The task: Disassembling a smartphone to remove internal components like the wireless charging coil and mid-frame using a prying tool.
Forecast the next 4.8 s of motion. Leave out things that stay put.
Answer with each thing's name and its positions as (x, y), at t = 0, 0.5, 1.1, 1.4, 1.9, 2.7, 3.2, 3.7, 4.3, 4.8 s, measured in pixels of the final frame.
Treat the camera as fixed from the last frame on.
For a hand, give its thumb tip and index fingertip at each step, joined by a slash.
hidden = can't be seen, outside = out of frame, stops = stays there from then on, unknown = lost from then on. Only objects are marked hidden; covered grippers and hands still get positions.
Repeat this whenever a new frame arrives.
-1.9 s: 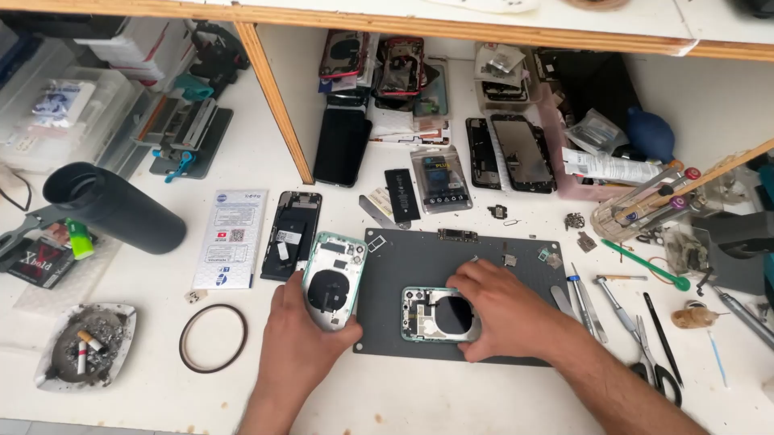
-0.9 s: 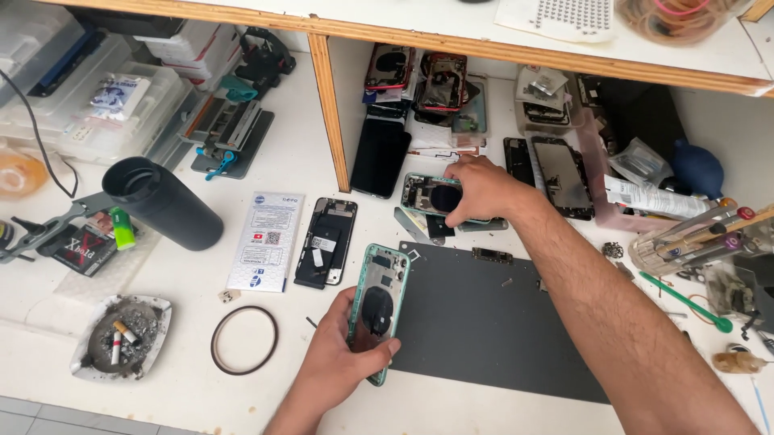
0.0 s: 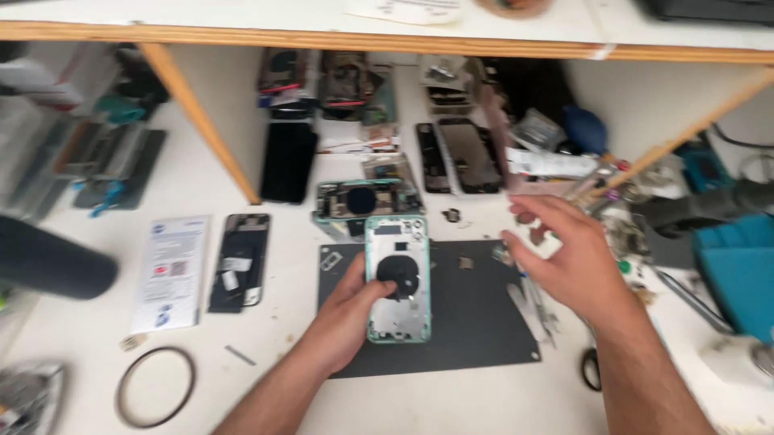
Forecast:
mint green empty phone housing with charging coil: (398, 279) (415, 279) (407, 278) (404, 277) (414, 286) (414, 279) (414, 276) (418, 288) (407, 285) (408, 289)
black-handled scissors: (590, 360) (590, 360) (619, 348) (655, 322) (656, 333) stops
silver metal tweezers: (542, 304) (542, 304) (542, 304) (542, 304) (542, 304) (542, 304) (546, 285) (524, 267) (495, 269) (480, 331)
left hand: (389, 285)/(390, 244) (410, 286)/(415, 253) (403, 284)/(410, 258) (403, 284)/(408, 255) (409, 301)/(414, 263) (399, 296)/(409, 254) (415, 296)/(415, 252) (418, 290)/(424, 262) (407, 279)/(408, 256) (396, 285)/(403, 251)
right hand: (509, 237)/(506, 203) (590, 300)/(593, 285) (609, 325)/(603, 311) (641, 317)/(638, 298) (524, 311)/(535, 299) (553, 289)/(555, 303) (556, 297)/(554, 291) (538, 296)/(547, 270) (518, 286)/(505, 273) (472, 337)/(466, 324)

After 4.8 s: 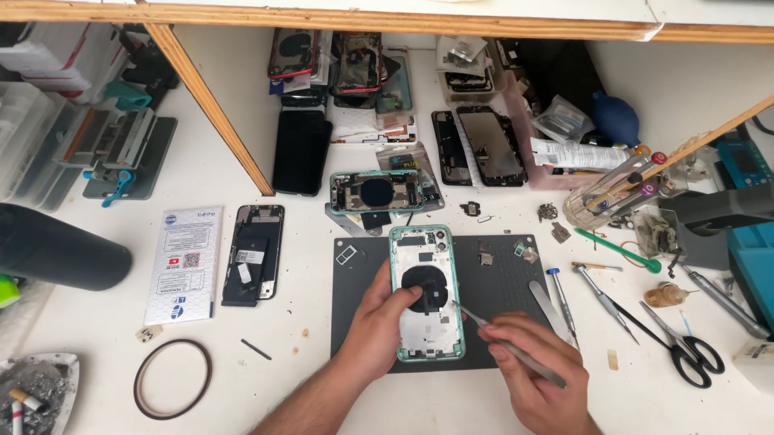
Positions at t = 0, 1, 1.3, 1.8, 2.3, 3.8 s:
silver metal tweezers: (508, 344) (494, 345) (497, 338) (501, 336) (494, 346) (472, 363)
left hand: (413, 288)/(421, 252) (410, 291)/(420, 253) (413, 298)/(430, 262) (415, 298)/(434, 266) (416, 308)/(431, 265) (404, 283)/(412, 243)
right hand: (495, 347)/(487, 333) (481, 346)/(468, 335) (489, 342)/(475, 329) (492, 338)/(475, 327) (482, 349)/(468, 338) (460, 360)/(455, 345)

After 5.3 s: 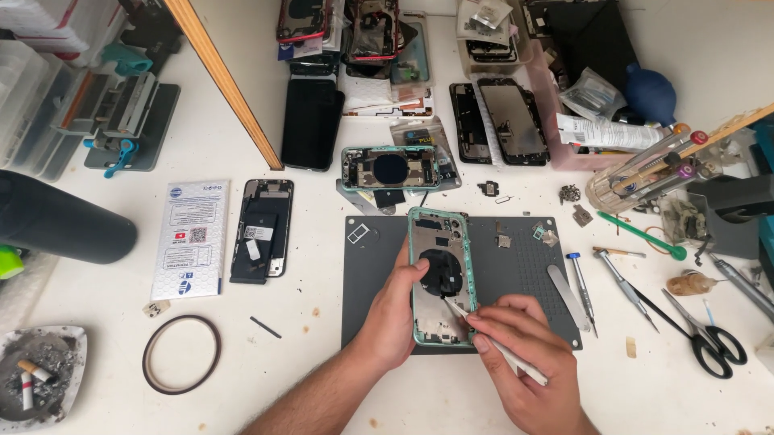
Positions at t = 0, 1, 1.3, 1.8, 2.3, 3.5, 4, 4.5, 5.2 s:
silver metal tweezers: (496, 343) (494, 345) (496, 348) (508, 344) (529, 339) (524, 343) (525, 344) (522, 331) (527, 325)
left hand: (418, 264)/(424, 227) (424, 272)/(437, 224) (423, 271)/(434, 226) (426, 251)/(457, 230) (428, 251)/(461, 245) (443, 269)/(448, 246) (443, 268)/(449, 247) (443, 268)/(449, 249) (450, 271)/(460, 253)
right hand: (478, 339)/(468, 319) (480, 342)/(478, 326) (480, 341)/(480, 327) (491, 332)/(490, 321) (503, 331)/(496, 317) (494, 330)/(495, 321) (494, 330)/(493, 322) (497, 323)/(496, 312) (500, 314)/(498, 303)

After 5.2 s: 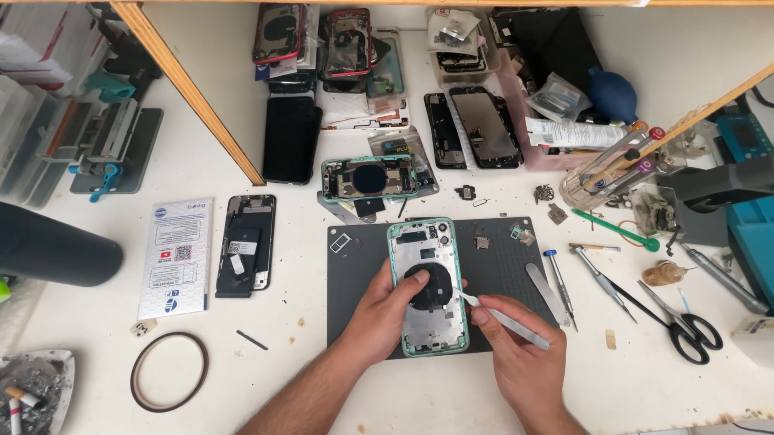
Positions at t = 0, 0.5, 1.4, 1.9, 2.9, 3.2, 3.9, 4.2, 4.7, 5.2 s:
silver metal tweezers: (503, 320) (499, 310) (473, 291) (473, 290) (475, 290) (475, 289) (478, 289) (468, 283) (468, 279) (463, 273)
left hand: (425, 272)/(436, 255) (424, 271)/(433, 253) (384, 241)/(442, 250) (386, 238)/(446, 252) (391, 240)/(448, 263) (396, 240)/(448, 258) (406, 243)/(458, 268) (409, 243)/(461, 274) stops
right hand: (477, 312)/(476, 301) (475, 304)/(474, 292) (473, 300)/(469, 278) (472, 300)/(471, 281) (476, 296)/(471, 280) (475, 293)/(470, 279) (469, 291)/(463, 278) (469, 291)/(467, 276) (477, 285)/(469, 271) (476, 285)/(461, 269)

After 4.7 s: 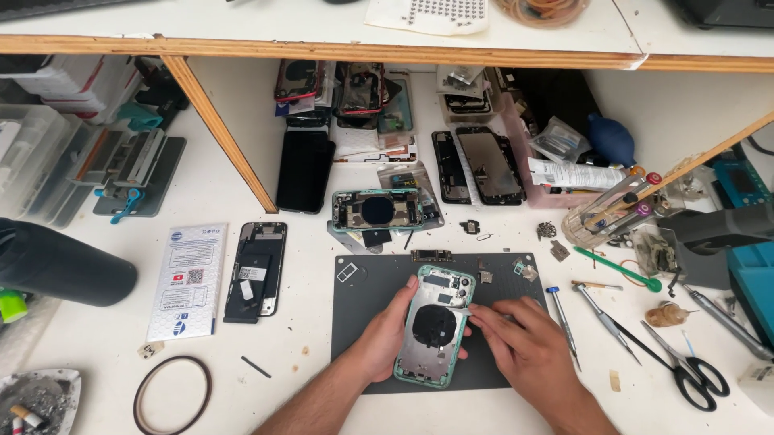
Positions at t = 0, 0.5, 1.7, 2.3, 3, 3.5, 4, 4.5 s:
silver metal tweezers: (472, 314) (467, 309) (460, 307) (453, 307) (452, 306) (446, 304) (457, 299) (452, 337)
left hand: (415, 276)/(466, 306) (416, 278)/(464, 308) (419, 278)/(464, 313) (416, 278)/(464, 305) (413, 276)/(464, 303) (414, 275)/(461, 304) (412, 276)/(462, 295) (400, 280)/(425, 273)
right hand: (481, 321)/(473, 307) (480, 321)/(465, 305) (472, 311)/(461, 302) (463, 311)/(452, 302) (461, 309)/(452, 299) (458, 308)/(444, 300) (468, 300)/(462, 288) (446, 331)/(444, 294)

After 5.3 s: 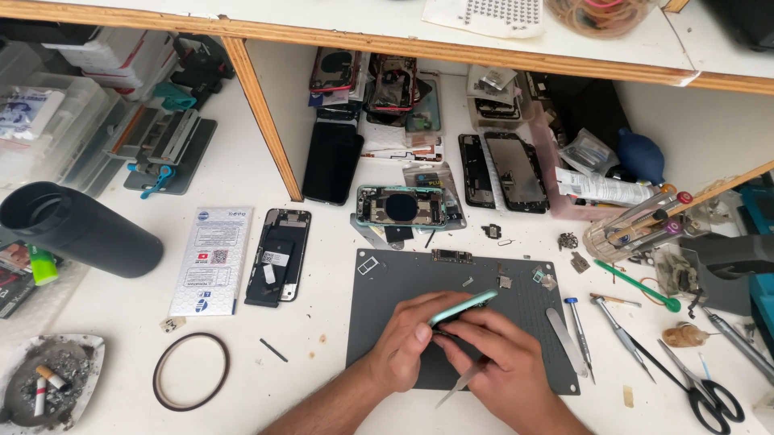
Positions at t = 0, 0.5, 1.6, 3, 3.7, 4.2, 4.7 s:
mint green empty phone housing with charging coil: (463, 308) (466, 313) (431, 297) (434, 304) stops
silver metal tweezers: (461, 383) (466, 387) hidden (609, 422) (606, 429) hidden hidden
small amber needle-tip bottle: (685, 336) (685, 336) (685, 336) (603, 398) (606, 402) (687, 333) (679, 326)
left hand: (425, 324)/(476, 305) (429, 325)/(476, 305) (405, 265)/(448, 267) (406, 268)/(449, 269) (407, 269)/(449, 270) (407, 269)/(451, 270) (408, 270)/(458, 279)
right hand: (442, 340)/(444, 327) (450, 342)/(443, 331) (757, 370)/(762, 412) (584, 402)/(581, 372) (588, 406)/(584, 375) (676, 337)/(690, 309) (652, 325)/(676, 318)

